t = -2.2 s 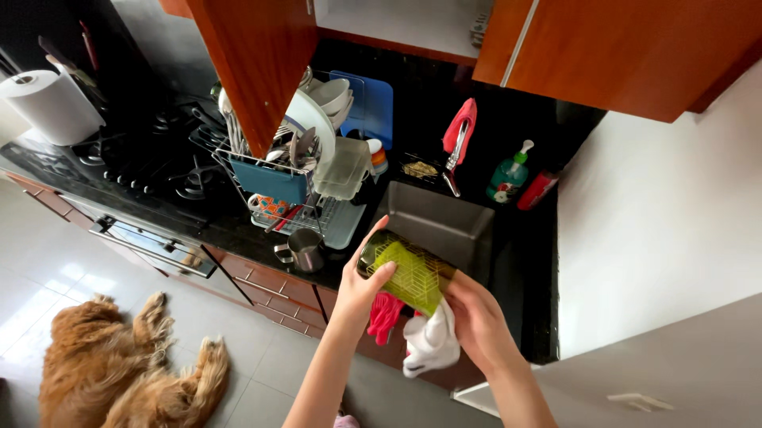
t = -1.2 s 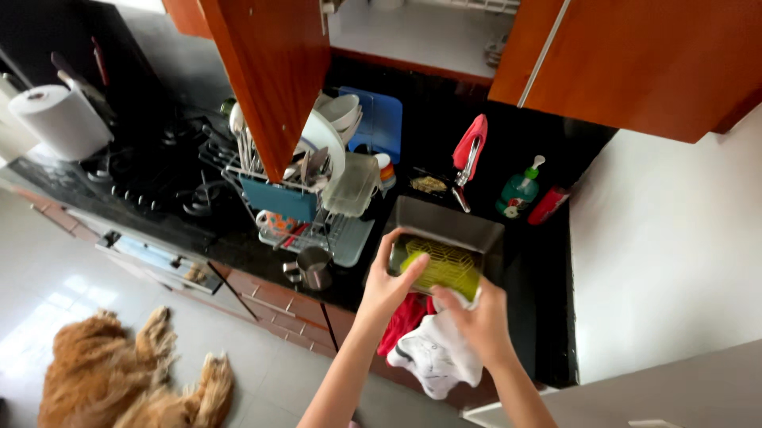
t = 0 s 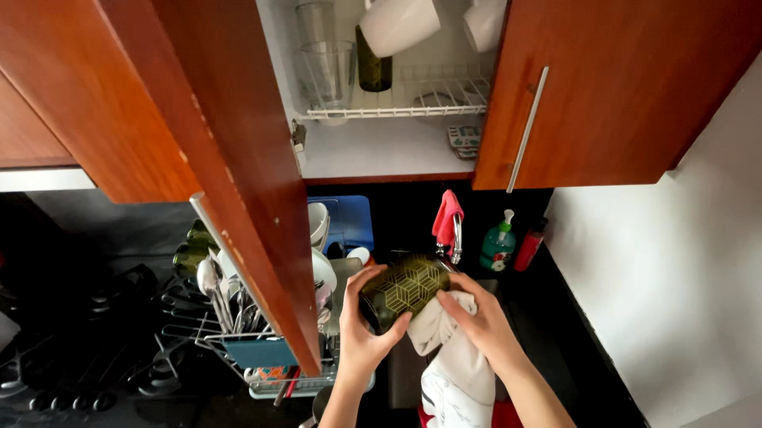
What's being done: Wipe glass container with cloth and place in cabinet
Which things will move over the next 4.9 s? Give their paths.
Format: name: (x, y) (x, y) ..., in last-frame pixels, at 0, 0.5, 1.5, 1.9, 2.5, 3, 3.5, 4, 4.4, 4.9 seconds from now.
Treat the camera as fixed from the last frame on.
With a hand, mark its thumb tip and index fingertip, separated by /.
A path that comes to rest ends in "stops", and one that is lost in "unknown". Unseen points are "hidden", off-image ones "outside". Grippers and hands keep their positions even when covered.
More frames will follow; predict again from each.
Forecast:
green glass with gold pattern: (404, 292) (428, 225) (445, 218) (454, 227) (441, 162) (457, 127) (468, 68) (446, 63) (412, 57) (395, 63)
white cat-print cloth: (455, 363) (476, 323) (475, 270) (489, 269) (534, 242) (496, 254) (474, 206) (461, 231) (422, 212) (414, 190)
white mug: (399, 24) (399, 24) (399, 24) (399, 24) (399, 24) (399, 24) (399, 24) (400, 10) (390, 3) (386, 3)
left hand: (406, 312)/(380, 269) (430, 253)/(405, 203) (453, 233)/(424, 206) (467, 238)/(430, 208) (440, 196)/(419, 142) (447, 168)/(435, 101) (413, 62)/outside (398, 48)/outside (396, 43)/outside (392, 48)/outside
right hand: (437, 294)/(432, 280) (448, 250)/(447, 238) (475, 209)/(458, 182) (477, 188)/(465, 170) (502, 168)/(504, 141) (460, 154)/(467, 144) (463, 101)/(469, 95) (437, 86)/(441, 79) (409, 60)/(410, 41) (395, 46)/(395, 30)

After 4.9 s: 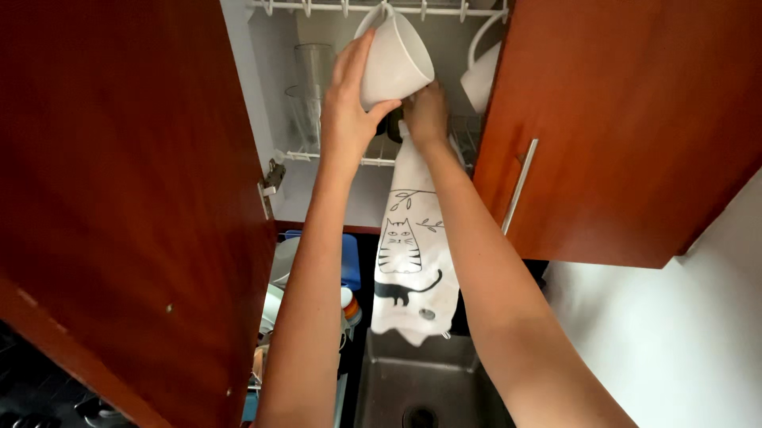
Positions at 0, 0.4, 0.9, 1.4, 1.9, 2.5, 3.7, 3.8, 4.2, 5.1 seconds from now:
white cat-print cloth: (413, 244) (410, 251) (414, 245) (450, 411) outside outside outside outside outside outside
white mug: (394, 59) (397, 62) (401, 65) (398, 87) hidden hidden hidden hidden hidden hidden
wooden cabinet door with metal handle: (131, 202) (131, 202) (131, 202) (131, 202) (222, 255) (353, 178) (358, 198) stops
left hand: (398, 103)/(370, 32) (399, 104)/(374, 35) (399, 101)/(383, 42) (344, 321)/(343, 288) (190, 369)/(231, 352) (414, 299)/(404, 305) (435, 405)/(447, 382) outside outside outside
right hand: (407, 96)/(409, 80) (411, 99)/(406, 98) (419, 152)/(423, 127) (460, 281)/(460, 290) (477, 329)/(482, 327) (593, 410)/(591, 382) (516, 387)/(500, 377) (498, 389)/(483, 369) outside/(414, 386) outside/(141, 420)

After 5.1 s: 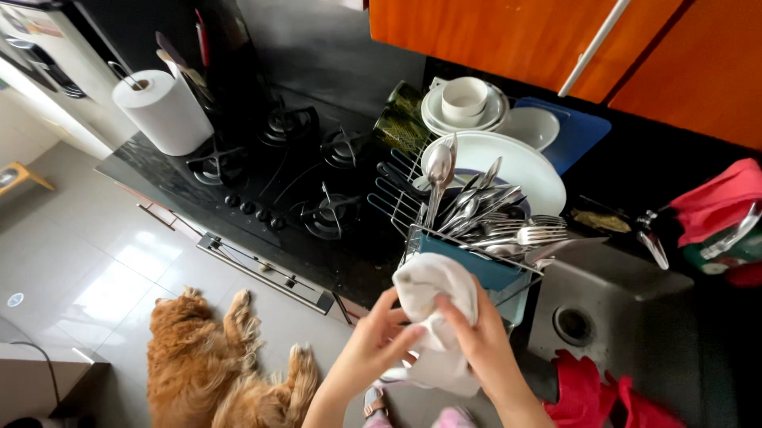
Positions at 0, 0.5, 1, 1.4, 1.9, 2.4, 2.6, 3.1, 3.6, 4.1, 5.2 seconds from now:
white cat-print cloth: (436, 319) (376, 285) (373, 251) (361, 228) (366, 245) (343, 239) (345, 242) (351, 226) (298, 213) (304, 205) (353, 300)
green glass with gold pattern: (399, 131) (399, 131) (399, 131) (399, 131) (391, 127) (354, 114) (327, 110) (305, 146) (313, 172) (301, 193) (328, 303)
left hand: (423, 330)/(421, 292) (353, 262)/(354, 260) (334, 189)/(335, 185) (373, 127)/(359, 121) (385, 115)/(369, 111) (356, 114)/(337, 94) (339, 127)/(318, 91) (302, 136)/(306, 112) (317, 146)/(340, 146) (313, 153)/(339, 152) (317, 247)/(345, 244)
right hand: (440, 296)/(440, 268) (392, 264)/(389, 247) (375, 248)/(390, 221) (378, 220)/(397, 208) (378, 231)/(405, 221) (351, 231)/(375, 216) (351, 232)/(375, 218) (360, 216)/(388, 193) (320, 200)/(297, 167) (307, 186)/(305, 163) (355, 302)/(375, 288)

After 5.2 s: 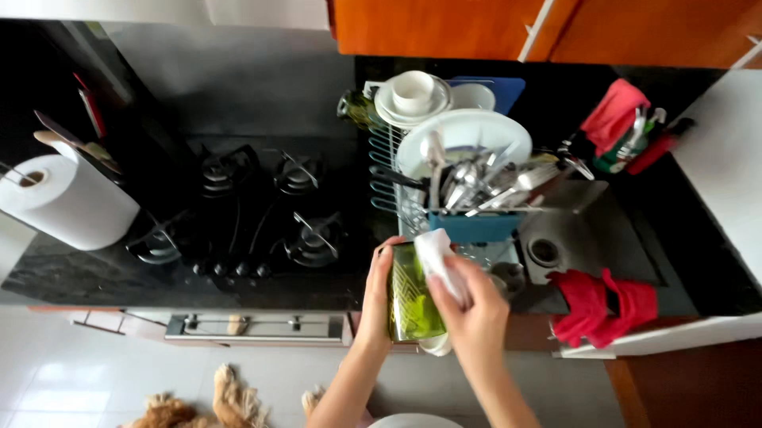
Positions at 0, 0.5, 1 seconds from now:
white cat-print cloth: (438, 279) (416, 371) (386, 421)
green glass with gold pattern: (417, 292) outside outside
left hand: (379, 250)/(396, 240) (410, 396)/(378, 351) outside/(318, 414)
right hand: (442, 280)/(452, 260) (430, 375)/(407, 345) outside/(384, 396)

